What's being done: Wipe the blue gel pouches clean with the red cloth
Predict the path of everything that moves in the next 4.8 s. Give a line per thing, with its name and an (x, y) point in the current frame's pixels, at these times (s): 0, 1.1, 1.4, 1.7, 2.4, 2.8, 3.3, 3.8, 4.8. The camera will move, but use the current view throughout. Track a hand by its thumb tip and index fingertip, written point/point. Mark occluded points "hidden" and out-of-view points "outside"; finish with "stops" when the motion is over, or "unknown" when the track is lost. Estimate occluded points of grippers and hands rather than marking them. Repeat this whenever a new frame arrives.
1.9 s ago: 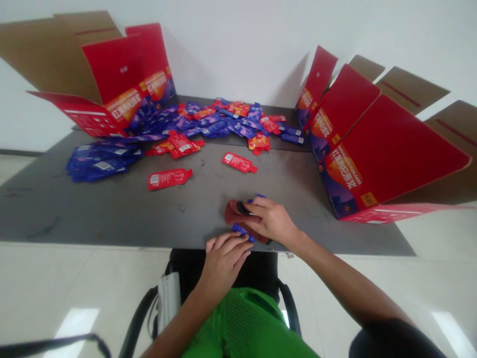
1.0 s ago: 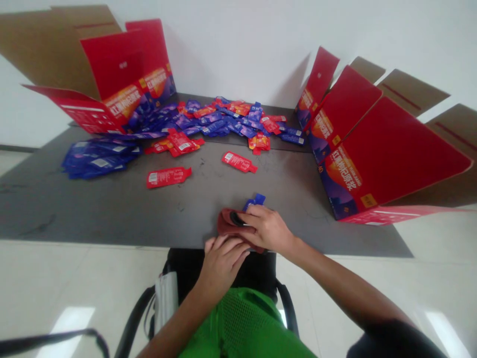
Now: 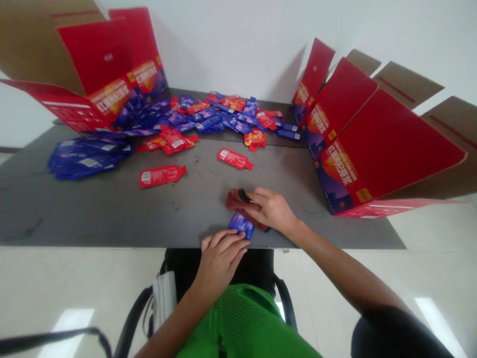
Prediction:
dark red cloth: (244, 206) (287, 174) (289, 174) (289, 174) (246, 217) (244, 199) (239, 205) (238, 210) (247, 190)
blue gel pouch: (242, 223) (252, 215) (249, 216) (258, 207) (247, 200) (246, 216) (244, 220) (242, 221) (247, 212)
left hand: (244, 249)/(250, 242) (262, 207)/(253, 191) (262, 205)/(258, 194) (263, 213)/(265, 213) (250, 248)/(255, 237) stops
right hand: (243, 208)/(242, 196) (290, 172)/(289, 168) (291, 170)/(290, 169) (290, 172)/(288, 167) (251, 213)/(248, 205) (247, 201)/(247, 192) (243, 209)/(242, 199) (243, 212)/(239, 201) (247, 193)/(247, 185)

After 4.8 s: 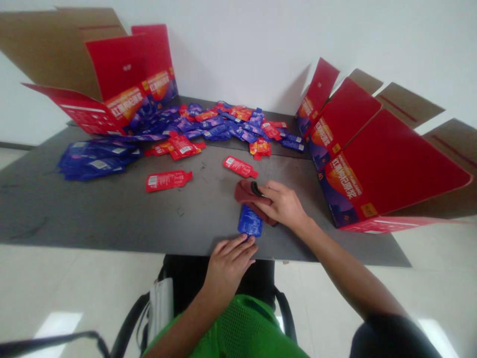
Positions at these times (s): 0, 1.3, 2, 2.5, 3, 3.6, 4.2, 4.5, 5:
dark red cloth: (252, 199) (291, 178) (294, 176) (283, 181) (277, 183) (281, 189) (284, 193) stops
blue gel pouch: (250, 221) (255, 211) hidden hidden hidden hidden hidden hidden hidden
left hand: (253, 256)/(258, 248) (258, 218)/(249, 199) (202, 119)/(195, 110) (183, 113)/(177, 106) (178, 116)/(172, 109) (220, 137)/(213, 137) (259, 142)/(261, 136) (256, 143)/(255, 137) (254, 131)/(260, 126)
right hand: (252, 202)/(252, 194) (291, 176)/(291, 171) (296, 174)/(293, 171) (286, 180)/(283, 181) (279, 184)/(274, 181) (280, 183)/(275, 184) (280, 188)/(277, 189) stops

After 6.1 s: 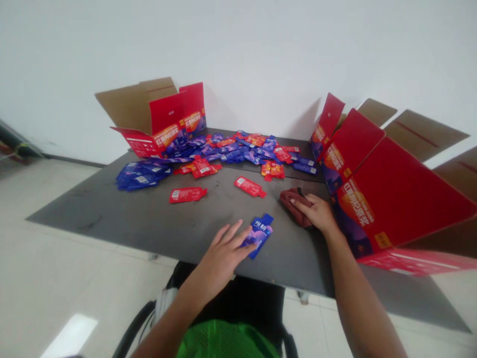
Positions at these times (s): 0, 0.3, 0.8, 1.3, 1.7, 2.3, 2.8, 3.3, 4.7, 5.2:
dark red cloth: (294, 206) (297, 200) (252, 233) (255, 226) (252, 232) (261, 217) (258, 217) (262, 216) (295, 201) (302, 204)
blue gel pouch: (257, 236) (255, 236) (247, 244) (249, 241) (247, 243) (253, 236) (251, 238) (253, 237) (259, 230) (261, 231)
left hand: (231, 253)/(259, 247) (249, 272)/(260, 264) (251, 278)/(256, 265) (251, 276)/(255, 266) (252, 276)/(255, 266) (251, 275)/(255, 266) (252, 275)/(255, 266) (251, 275)/(255, 266) (261, 247)/(259, 239) (267, 240)/(261, 225)
right hand: (292, 201)/(300, 208) (295, 196)/(300, 204) (254, 231)/(252, 222) (256, 226)/(257, 218) (255, 231)/(255, 222) (263, 218)/(264, 212) (259, 218)/(260, 211) (263, 216)/(264, 209) (296, 202)/(299, 196) (303, 202)/(306, 197)

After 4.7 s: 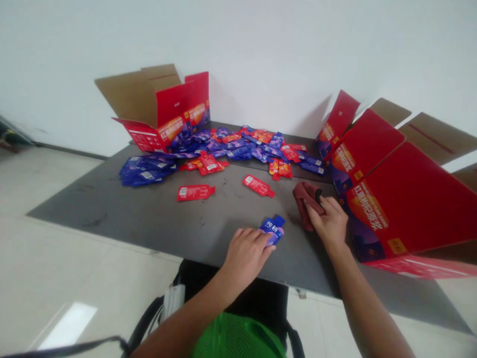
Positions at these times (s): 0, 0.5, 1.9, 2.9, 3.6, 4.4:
dark red cloth: (306, 203) (313, 206) (304, 209) (305, 212) (303, 216) (301, 221)
left hand: (274, 250)/(271, 241) (278, 241)/(270, 226) (196, 136)/(191, 130) unknown
right hand: (309, 204)/(311, 198) (316, 204)/(317, 199) (311, 210)/(306, 206) (310, 211)/(307, 206) (306, 211)/(302, 208) (298, 215)/(296, 217)

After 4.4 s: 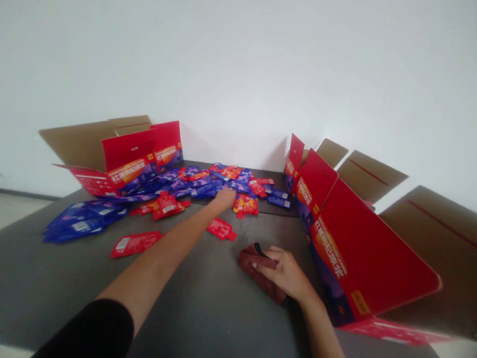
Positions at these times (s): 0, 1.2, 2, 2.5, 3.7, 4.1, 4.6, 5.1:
dark red cloth: (260, 271) (269, 256) (268, 254) (198, 311) (211, 279) (215, 275) (201, 295) (186, 323)
blue gel pouch: hidden (218, 304) (206, 309) (197, 329) (202, 314) (203, 312) (199, 324) (211, 286)
left hand: (239, 199)/(238, 192) (230, 276)/(226, 277) outside/(202, 350) outside/(197, 357) stops
right hand: (256, 262)/(256, 264) (266, 252)/(275, 260) (265, 250)/(271, 254) (198, 309)/(200, 290) (209, 288)/(215, 273) (211, 285)/(217, 270) (202, 299)/(207, 283) (194, 315)/(199, 294)

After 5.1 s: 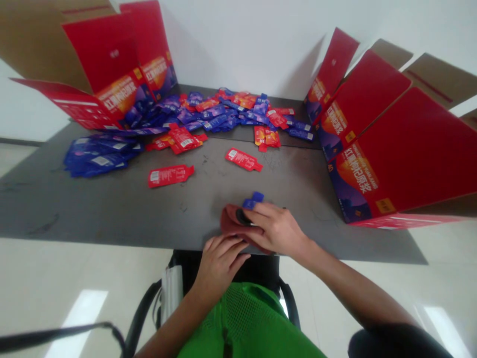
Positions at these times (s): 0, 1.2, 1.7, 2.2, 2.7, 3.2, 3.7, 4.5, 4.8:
dark red cloth: (240, 227) (253, 197) (255, 195) (257, 192) (263, 192) (293, 197) (298, 194) (296, 196) (244, 235)
blue gel pouch: (250, 205) (247, 220) (248, 220) (248, 219) (249, 218) (253, 218) (253, 215) (254, 218) (252, 207)
left hand: (247, 253)/(248, 244) (247, 255)/(249, 243) (247, 254)/(249, 244) (247, 254)/(250, 244) (247, 255)/(250, 244) (260, 209)/(250, 194) (262, 197)/(255, 202) (266, 262)/(268, 241) (259, 255)/(261, 246)
right hand: (246, 222)/(244, 209) (251, 202)/(251, 192) (253, 199)/(254, 189) (256, 195)/(257, 187) (262, 195)/(263, 187) (297, 195)/(296, 191) (302, 191)/(301, 187) (298, 193)/(297, 191) (252, 231)/(248, 221)

